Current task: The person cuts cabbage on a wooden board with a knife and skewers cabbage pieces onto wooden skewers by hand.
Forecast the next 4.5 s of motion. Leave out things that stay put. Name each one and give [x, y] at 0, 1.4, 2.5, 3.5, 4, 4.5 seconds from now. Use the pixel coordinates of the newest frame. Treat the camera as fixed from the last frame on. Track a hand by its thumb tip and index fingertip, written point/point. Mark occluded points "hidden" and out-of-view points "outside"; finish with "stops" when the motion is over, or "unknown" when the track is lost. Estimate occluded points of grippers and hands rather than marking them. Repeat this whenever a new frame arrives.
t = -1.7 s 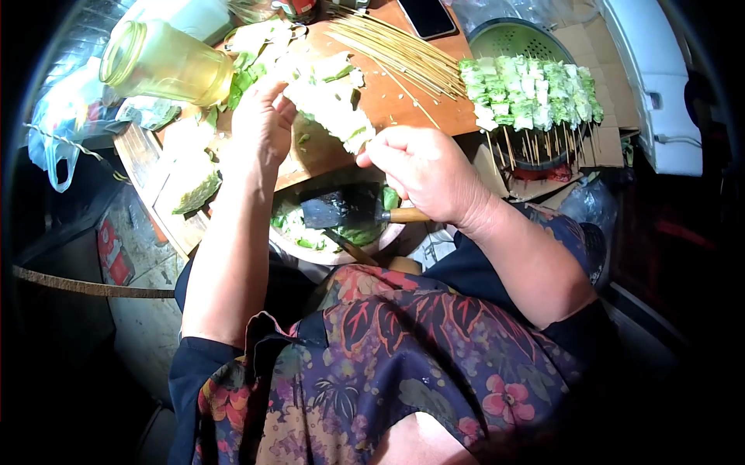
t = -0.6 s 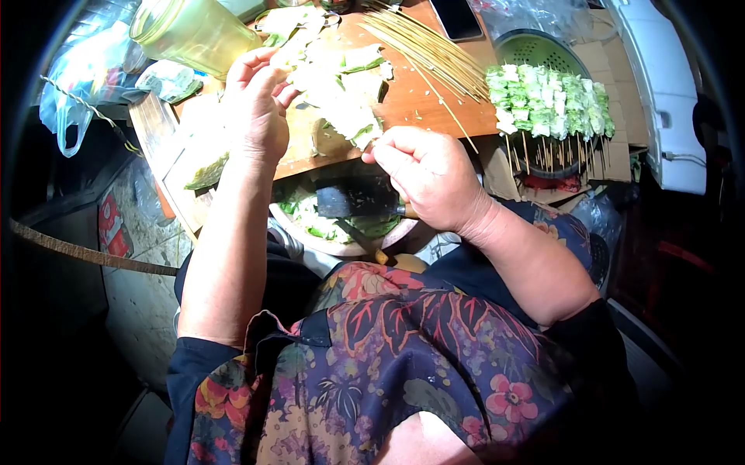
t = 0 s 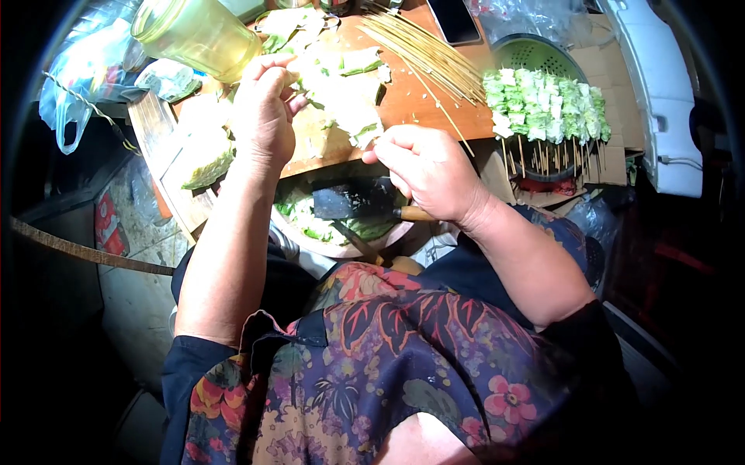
wooden skewer loaded with cabbage: [341, 102] [415, 57] hidden [310, 107] stops
small cabbage piece: hidden [317, 74] [300, 77] [258, 60] [251, 58] [263, 61]
left hand: [283, 70]/[290, 57] [373, 82]/[371, 75] [299, 84]/[292, 79] [253, 65]/[248, 63] [253, 65]/[243, 57] [256, 70]/[251, 56]
right hand: [379, 147]/[371, 162] [434, 116]/[420, 127] unknown

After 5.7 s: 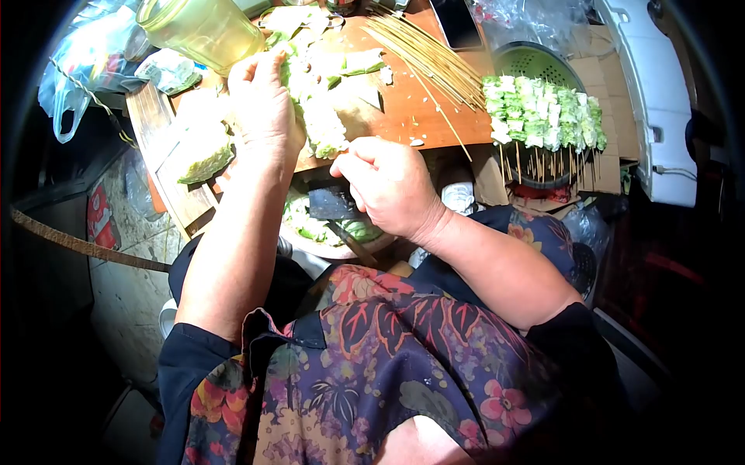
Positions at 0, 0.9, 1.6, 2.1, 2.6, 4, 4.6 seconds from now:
wooden skewer loaded with cabbage: [315, 113] [328, 100] [572, 110] [611, 131] [609, 128] [595, 130] [595, 130]
cleaver with wooden handle: [338, 203] [338, 203] [338, 203] [338, 203] [338, 203] [357, 196] [357, 195]
small cabbage piece: [286, 55] [305, 48] [546, 54] [599, 105] [597, 103] hidden hidden
pale cabbage leaf strip: hidden hidden [253, 146] [253, 146] [253, 146] [259, 138] [288, 131]
left hand: [274, 51]/[271, 52] [275, 62]/[273, 54] [392, 193]/[403, 170] [392, 168]/[397, 147] [392, 170]/[394, 149] [246, 143]/[242, 130] [283, 144]/[279, 121]
right hand: [341, 160]/[341, 177] [355, 159]/[344, 173] [549, 132]/[536, 131] [603, 156]/[601, 157] [598, 157]/[596, 156] [410, 215]/[404, 200] [413, 222]/[410, 208]

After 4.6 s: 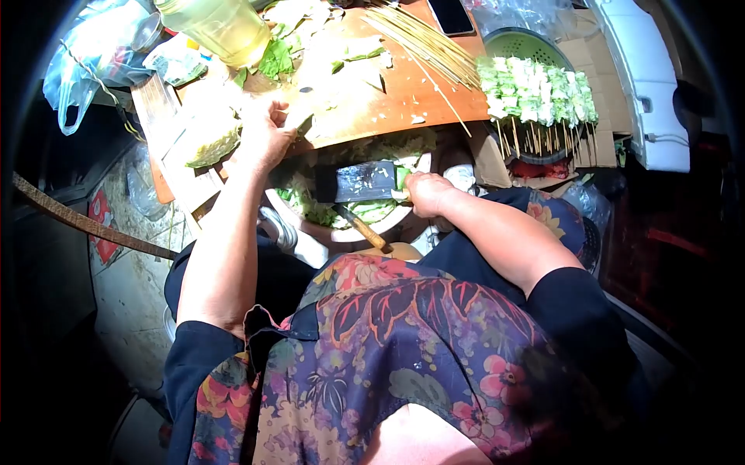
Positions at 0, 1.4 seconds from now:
cleaver with wooden handle: [360, 183] [339, 130]
pale cabbage leaf strip: [292, 115] [306, 124]
left hand: [289, 127]/[284, 106] [298, 137]/[291, 128]
right hand: [417, 201]/[413, 189] [380, 177]/[388, 181]

